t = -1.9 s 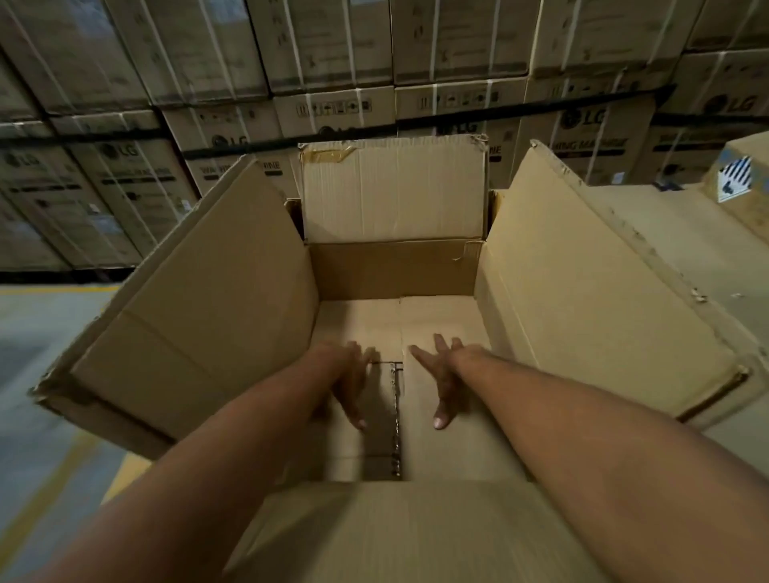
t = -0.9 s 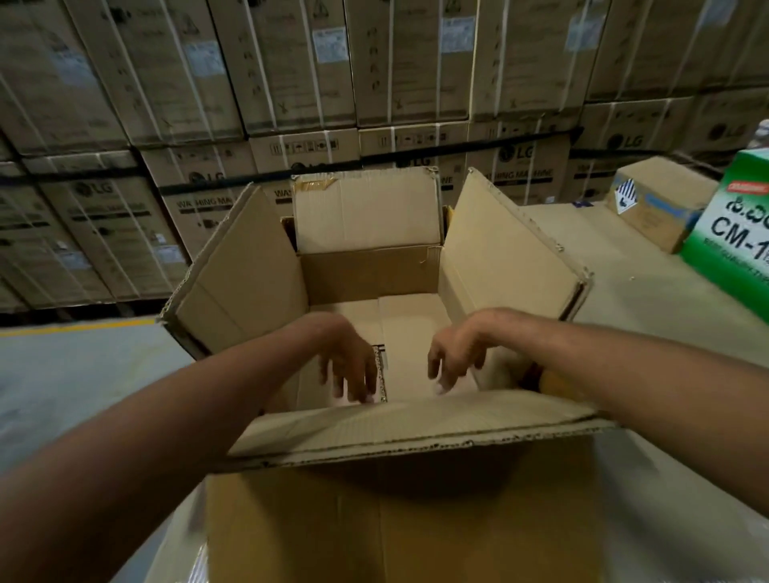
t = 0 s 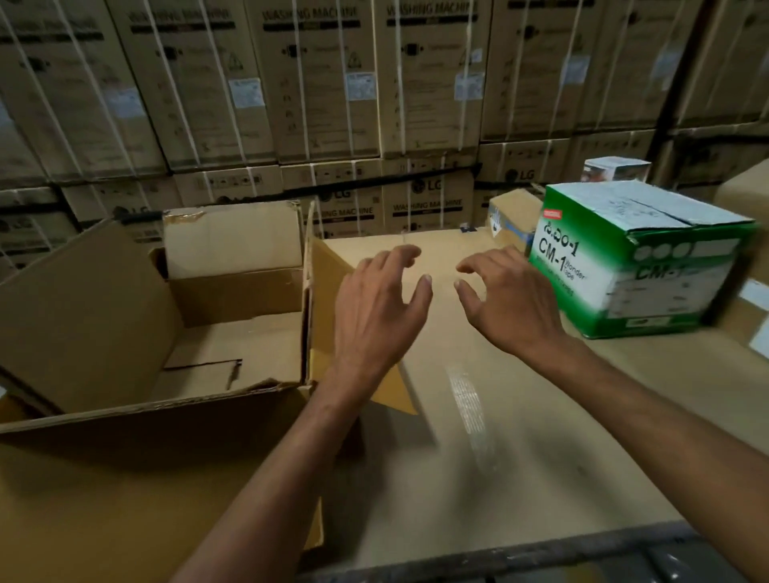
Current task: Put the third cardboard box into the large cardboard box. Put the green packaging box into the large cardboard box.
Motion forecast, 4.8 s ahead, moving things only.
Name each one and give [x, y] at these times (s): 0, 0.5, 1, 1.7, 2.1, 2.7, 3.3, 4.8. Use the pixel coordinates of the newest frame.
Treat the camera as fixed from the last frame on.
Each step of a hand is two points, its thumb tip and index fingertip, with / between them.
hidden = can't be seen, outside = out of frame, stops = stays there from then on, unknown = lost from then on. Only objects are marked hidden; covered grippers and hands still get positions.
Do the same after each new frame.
green and white CM-1 tape box: [637, 256] [637, 256] [637, 256] [591, 278] [562, 301] [489, 327] [490, 329] [386, 33]
left hand: [436, 276]/[423, 250] [550, 274]/[544, 260] [661, 248]/[652, 240] [657, 215]/[622, 214] [612, 222]/[585, 219] [517, 275]/[481, 265] [567, 276]/[526, 250] [313, 24]/outside
right hand: [467, 282]/[470, 270] [593, 270]/[591, 260] [701, 234]/[699, 235] [714, 212]/[731, 212] [699, 230]/[700, 244] [598, 262]/[605, 250] [589, 278]/[571, 251] outside

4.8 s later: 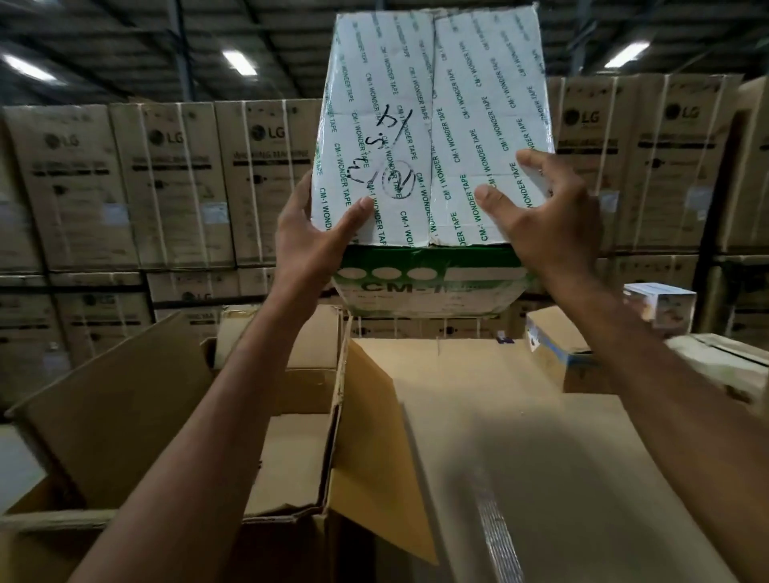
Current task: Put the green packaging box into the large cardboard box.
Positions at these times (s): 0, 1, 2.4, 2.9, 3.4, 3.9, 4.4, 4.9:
green and white CM-1 tape box: [430, 180] [181, 340] [203, 412] [181, 414] [188, 411] [211, 414] [213, 402] [233, 407]
left hand: [367, 206]/[329, 175] [132, 325]/[131, 314] [150, 379]/[170, 346] [127, 329]/[147, 346] [67, 317]/[82, 322] [202, 403]/[215, 408] [292, 389]/[323, 365] [238, 389]/[227, 403]
right hand: [476, 184]/[513, 152] [219, 315]/[264, 299] [208, 357]/[234, 352] [194, 324]/[195, 322] [126, 383]/[136, 372] [219, 395]/[243, 366] [332, 341]/[340, 325] [265, 380]/[271, 394]

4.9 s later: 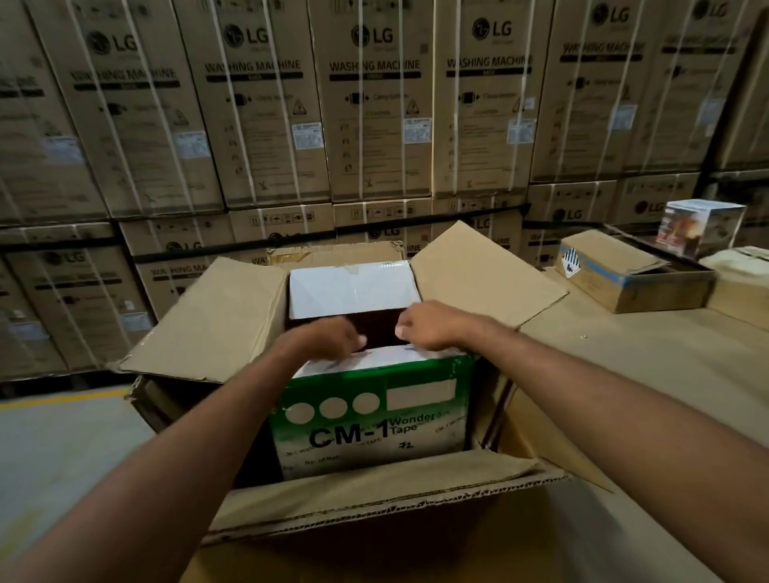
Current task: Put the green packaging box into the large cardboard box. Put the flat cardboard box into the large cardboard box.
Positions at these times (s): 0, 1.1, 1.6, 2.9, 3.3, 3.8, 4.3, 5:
green and white CM-1 tape box: [368, 361] [363, 375] [365, 371] [361, 367] [360, 342] stops
left hand: [363, 340]/[351, 357] [343, 424]/[339, 417] [338, 364]/[336, 351] [326, 288]/[323, 260] [365, 304]/[352, 265] [572, 351]/[541, 307] outside outside/[754, 302]
right hand: [400, 328]/[407, 342] [422, 412]/[410, 413] [378, 351]/[369, 336] [378, 288]/[368, 262] [402, 316]/[394, 288] [587, 359]/[578, 333] outside outside

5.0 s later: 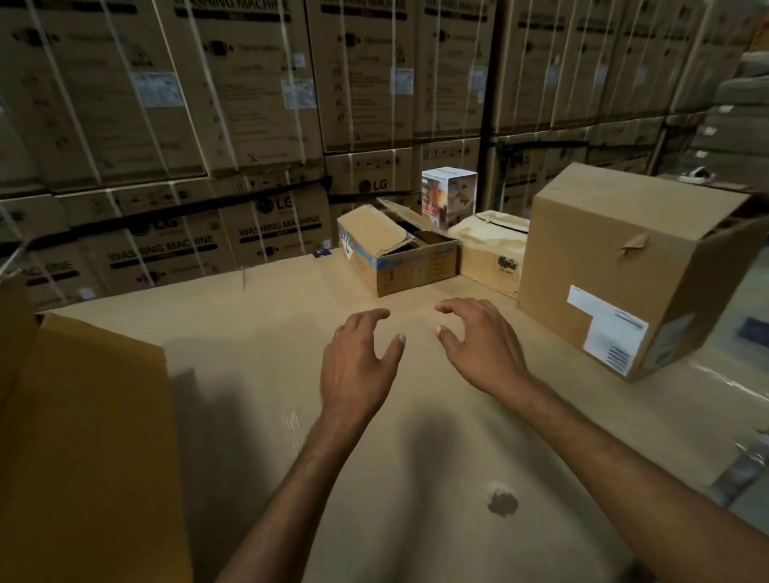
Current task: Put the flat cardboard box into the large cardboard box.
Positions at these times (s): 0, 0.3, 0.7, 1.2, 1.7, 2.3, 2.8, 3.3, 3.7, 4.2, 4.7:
flat cardboard box with blue tape: [395, 248] [395, 248] [397, 248] [395, 258] [391, 278] [380, 292] [350, 241] [282, 190] [111, 129] outside outside
left hand: [405, 332]/[387, 309] [421, 276]/[404, 272] [408, 237]/[398, 238] [392, 250]/[381, 248] [373, 261]/[354, 273] [368, 285]/[349, 296] [292, 268]/[239, 260] [49, 241]/outside unknown
right hand: [439, 326]/[438, 305] [442, 286]/[444, 268] [445, 224]/[444, 229] [433, 240]/[438, 242] [426, 256]/[445, 256] [437, 262]/[464, 250] [438, 254]/[471, 237] [410, 203]/[456, 183] outside/[232, 99] unknown

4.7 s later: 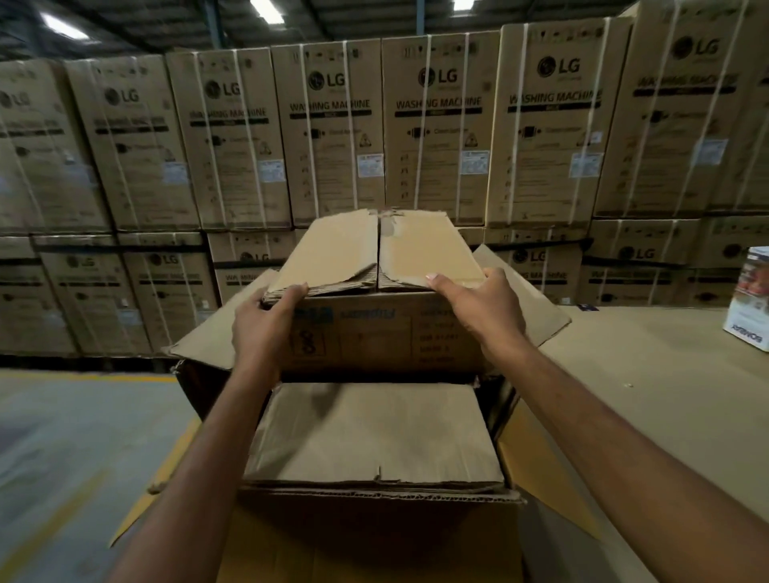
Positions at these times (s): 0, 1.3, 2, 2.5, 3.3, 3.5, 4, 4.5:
flat cardboard box with blue tape: [380, 292] [365, 295] [368, 298] [366, 296] [710, 233] outside outside outside
left hand: [303, 280]/[291, 288] [289, 266]/[267, 293] [291, 268]/[267, 299] [284, 263]/[269, 285] [626, 206]/[583, 215] [747, 262]/[685, 259] [730, 449]/[689, 437] [715, 476]/[675, 450]
right hand: [430, 272]/[471, 274] [415, 279]/[447, 291] [420, 278]/[453, 285] [422, 266]/[452, 284] outside outside outside outside

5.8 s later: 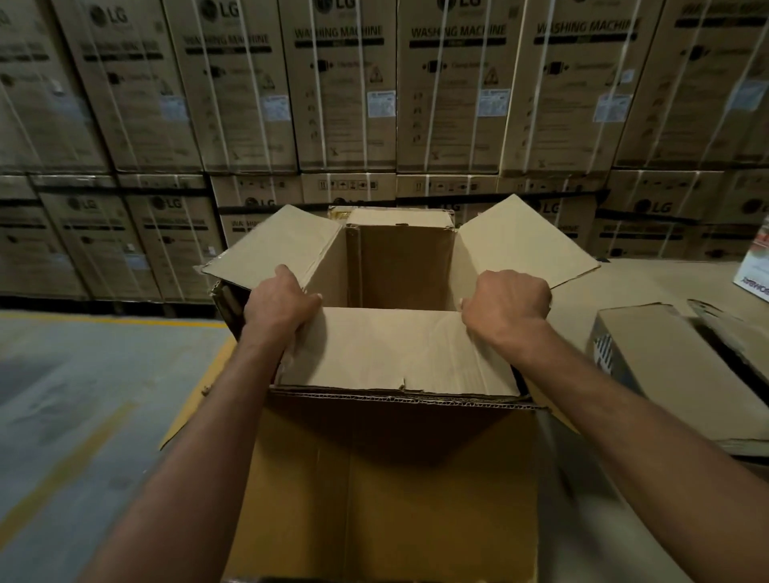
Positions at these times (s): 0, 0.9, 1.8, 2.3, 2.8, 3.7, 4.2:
green and white CM-1 tape box: [396, 301] [393, 301] [440, 76] [648, 88] [634, 196] [623, 237] [614, 257]
flat cardboard box with blue tape: [691, 379] [691, 379] [691, 379] [691, 379] [691, 379] [691, 379] [718, 416]
left hand: [317, 294]/[285, 282] [321, 277]/[305, 295] [295, 28]/[319, 58] [543, 47]/[548, 64] [561, 180]/[553, 193] [581, 248]/[564, 240] [742, 386]/[686, 363]
right hand: [466, 290]/[489, 293] [464, 288]/[465, 311] [600, 19]/[593, 39] outside/[757, 82] [707, 187]/[694, 204] [680, 246]/[674, 265] [732, 387]/outside

